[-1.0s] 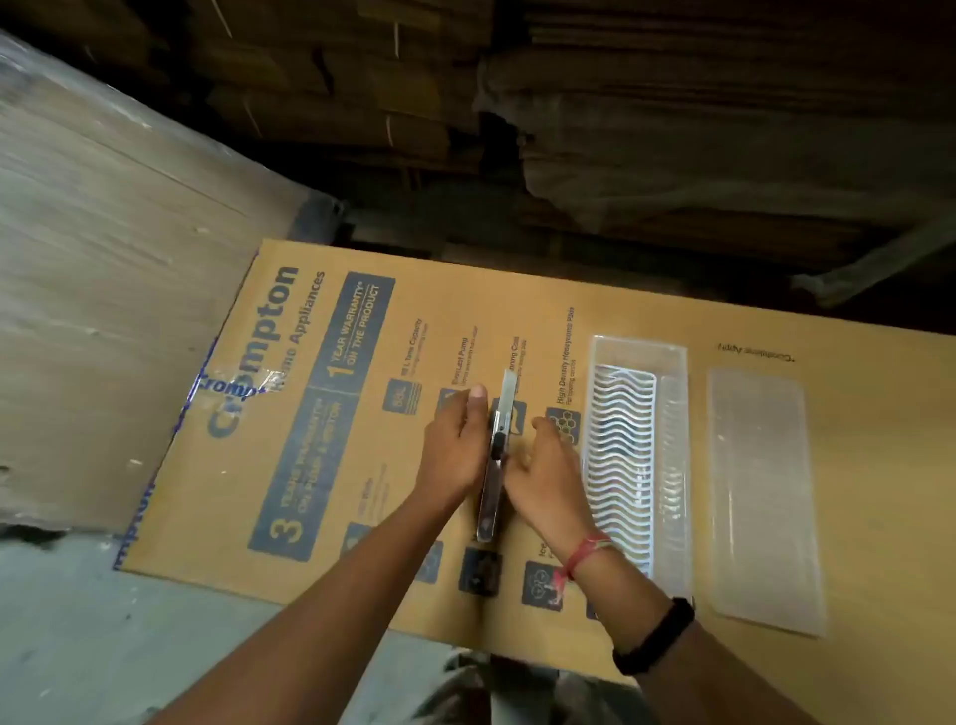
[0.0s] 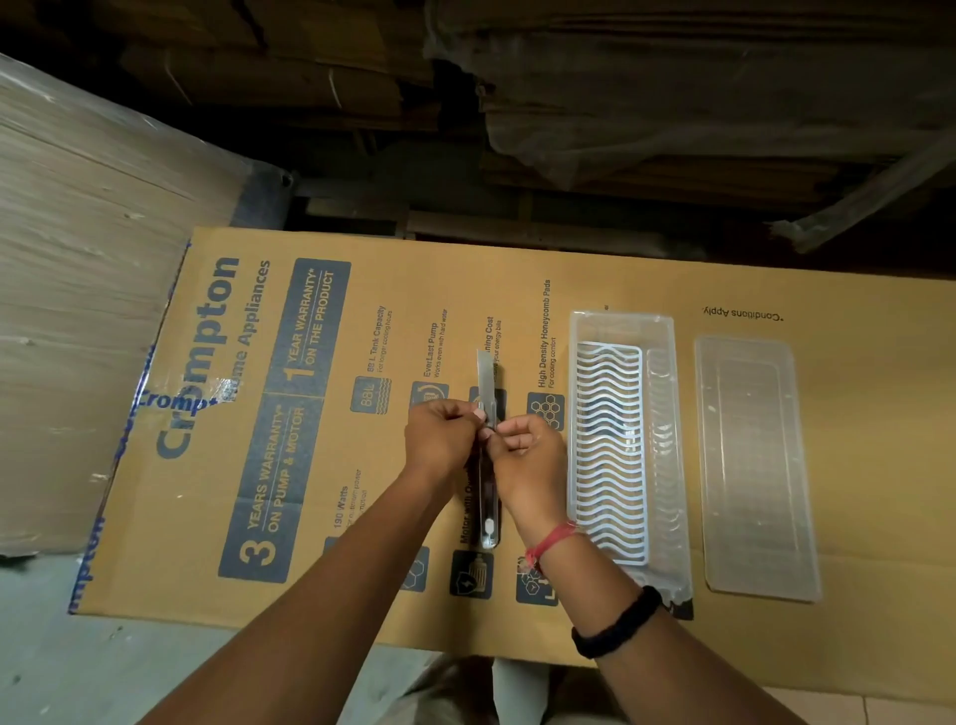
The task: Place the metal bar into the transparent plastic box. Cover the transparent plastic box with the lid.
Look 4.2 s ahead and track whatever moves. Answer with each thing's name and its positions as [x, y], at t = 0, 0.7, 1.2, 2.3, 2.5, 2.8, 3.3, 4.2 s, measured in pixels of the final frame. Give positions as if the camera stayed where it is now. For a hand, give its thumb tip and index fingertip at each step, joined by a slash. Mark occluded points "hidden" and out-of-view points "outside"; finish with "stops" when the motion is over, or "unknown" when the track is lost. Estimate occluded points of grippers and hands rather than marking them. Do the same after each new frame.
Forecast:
metal utility knife: [488, 447] [501, 434] [517, 436] [615, 446] [602, 447] [603, 448] [609, 453] [609, 453]
translucent plastic lid: [756, 463] [756, 463] [756, 463] [756, 463] [756, 463] [756, 463] [756, 463] [773, 448]
left hand: [477, 415]/[487, 420] [489, 369]/[499, 373] [515, 421]/[521, 410] [578, 428]/[578, 412] [576, 430]/[567, 412] [573, 430]/[568, 413] [571, 431]/[567, 417] [571, 431]/[567, 422]
right hand: [484, 427]/[495, 431] [492, 462]/[496, 444] [510, 468]/[522, 445] [613, 469]/[615, 470] [615, 466]/[607, 463] [606, 471]/[605, 464] [755, 435]/[790, 413] [721, 447]/[783, 411]

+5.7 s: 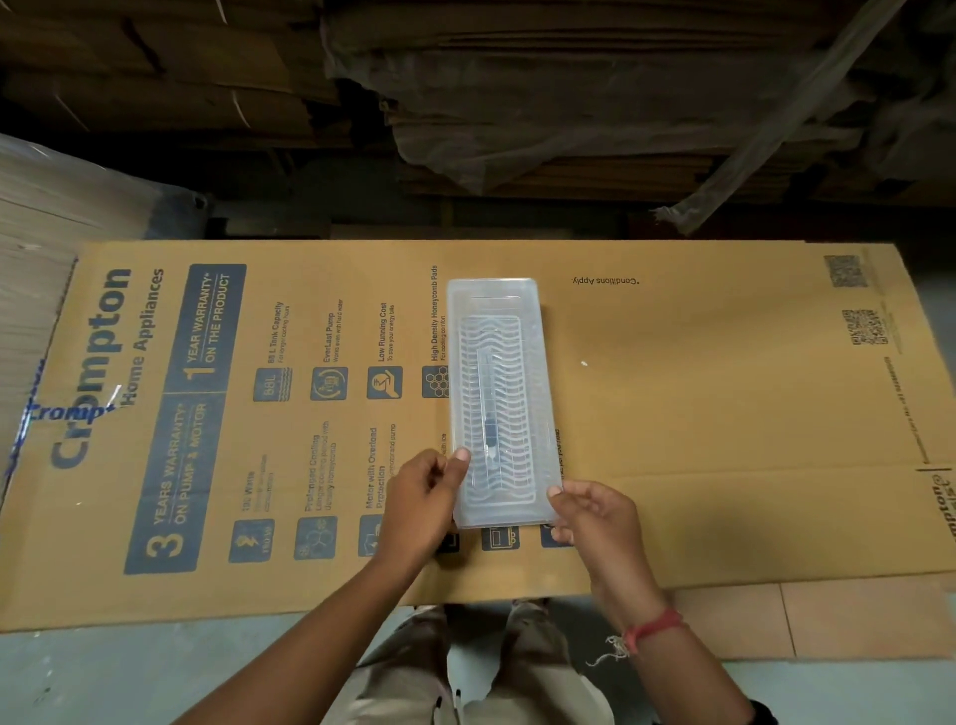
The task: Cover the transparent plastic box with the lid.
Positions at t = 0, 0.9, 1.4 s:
left hand: [461, 446]/[449, 486] [432, 391]/[436, 431] [462, 273]/[455, 296]
right hand: [549, 489]/[550, 491] [569, 411]/[565, 428] [535, 279]/[536, 297]

